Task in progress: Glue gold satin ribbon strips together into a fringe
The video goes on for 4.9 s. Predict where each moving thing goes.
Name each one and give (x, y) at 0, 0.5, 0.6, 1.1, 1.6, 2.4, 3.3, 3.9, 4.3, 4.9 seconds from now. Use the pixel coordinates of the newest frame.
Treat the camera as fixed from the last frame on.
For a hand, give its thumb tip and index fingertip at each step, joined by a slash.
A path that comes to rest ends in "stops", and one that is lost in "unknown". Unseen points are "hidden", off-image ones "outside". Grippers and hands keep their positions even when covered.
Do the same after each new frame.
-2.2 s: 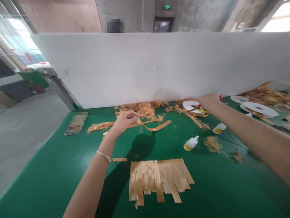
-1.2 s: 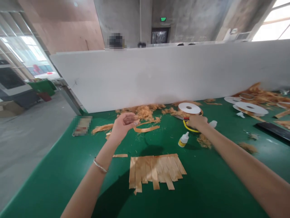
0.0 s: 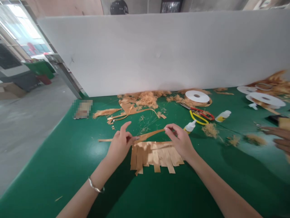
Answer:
long gold satin ribbon strip: (146, 136) (148, 141) (145, 142) (145, 148) (145, 149) (145, 149) (147, 150) stops
left hand: (135, 136)/(130, 122) (131, 134)/(130, 131) (145, 141)/(145, 133) (148, 144)/(148, 150) (149, 148)/(147, 154) (150, 148)/(148, 154) (151, 148)/(148, 156) (150, 150)/(145, 157) (151, 150)/(145, 157) (150, 148)/(145, 156)
right hand: (166, 128)/(164, 131) (161, 132)/(160, 136) (157, 137)/(155, 140) (156, 141)/(156, 146) (155, 144)/(156, 149) (157, 144)/(159, 149) (160, 144)/(162, 147) (157, 147)/(155, 149) (159, 147)/(160, 150) (164, 137)/(165, 140)

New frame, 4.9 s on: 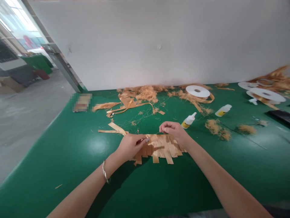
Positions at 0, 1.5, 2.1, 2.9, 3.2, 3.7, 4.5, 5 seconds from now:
long gold satin ribbon strip: (146, 142) (134, 136) (136, 136) (136, 133) (136, 131) (141, 128) (140, 128) (141, 135)
left hand: (148, 139)/(143, 147) (128, 135)/(127, 138) (131, 137)/(130, 139) (125, 133)/(125, 137) (126, 137)/(127, 138) (127, 137)/(126, 141) (127, 133)/(123, 141) (127, 134)/(119, 141)
right hand: (163, 129)/(163, 132) (146, 127)/(143, 120) (152, 123)/(150, 129) (182, 109)/(178, 114) (166, 118)/(163, 121) (174, 112)/(171, 116) (178, 113)/(180, 112) (157, 125)/(169, 132)

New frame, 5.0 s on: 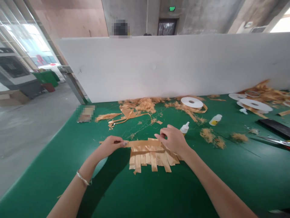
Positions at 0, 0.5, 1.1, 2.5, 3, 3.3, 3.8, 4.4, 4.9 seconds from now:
long gold satin ribbon strip: (141, 144) (142, 142) (142, 138) (144, 146) (148, 149) stops
left hand: (128, 143)/(121, 149) (126, 143)/(125, 146) (128, 146)/(125, 149) (127, 143)/(125, 149) (140, 134)/(139, 126) (153, 120)/(153, 121) (139, 114)/(136, 117) (140, 117)/(146, 111) (135, 118)/(140, 115)
right hand: (156, 134)/(166, 140) (171, 124)/(172, 130) (166, 127)/(172, 109) (183, 115)/(161, 127) (164, 115)/(149, 116) (163, 109)/(149, 109) (162, 115)/(160, 114) (155, 120)/(156, 119) (145, 115)/(147, 117)

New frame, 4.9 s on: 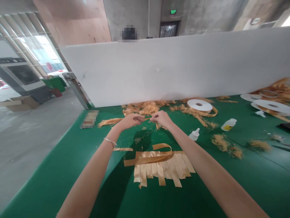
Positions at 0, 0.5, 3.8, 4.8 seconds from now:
red and yellow handled scissors: (283, 147) (283, 147) hidden (171, 147)
long gold satin ribbon strip: (155, 159) (155, 159) (145, 148) (130, 155)
left hand: (139, 124)/(145, 120) (138, 141)/(142, 141) (152, 142)/(157, 132) (136, 144)/(137, 137)

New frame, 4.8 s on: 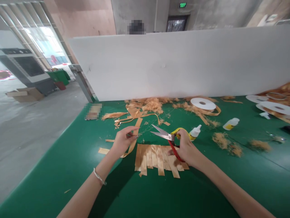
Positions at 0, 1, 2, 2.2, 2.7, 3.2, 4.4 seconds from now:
red and yellow handled scissors: (172, 139) (169, 152) (170, 152) (170, 152) (170, 151) stops
long gold satin ribbon strip: (132, 145) (136, 154) (134, 155) (134, 155) (134, 156) (134, 155) (134, 150)
left hand: (138, 136)/(139, 130) (146, 146)/(150, 135) (146, 147)/(151, 137) (146, 147)/(151, 137) (146, 148)/(151, 137) (145, 147)/(150, 134) (141, 140)/(144, 131)
right hand: (167, 146)/(175, 138) (165, 154)/(175, 154) (171, 152)/(175, 154) (173, 151)/(175, 153) (173, 150)/(177, 152) (174, 149)/(176, 151) (169, 152)/(174, 148)

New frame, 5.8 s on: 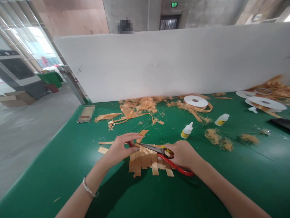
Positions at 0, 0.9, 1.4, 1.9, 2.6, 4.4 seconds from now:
red and yellow handled scissors: (163, 153) (167, 141) (149, 128) (152, 127) stops
long gold satin ribbon strip: (130, 146) (126, 136) (121, 140) (116, 144) stops
short gold satin ribbon piece: hidden (132, 108) (130, 128) (138, 142) (141, 144) (141, 148)
left hand: (138, 147)/(143, 138) (135, 118)/(133, 112) (131, 135)/(130, 132) (139, 145)/(138, 144) (140, 149)/(148, 150) (149, 155)/(153, 149)
right hand: (166, 152)/(167, 153) (169, 143)/(175, 145) (152, 129)/(152, 128) (188, 137)/(186, 139) (180, 132)/(181, 130) unknown

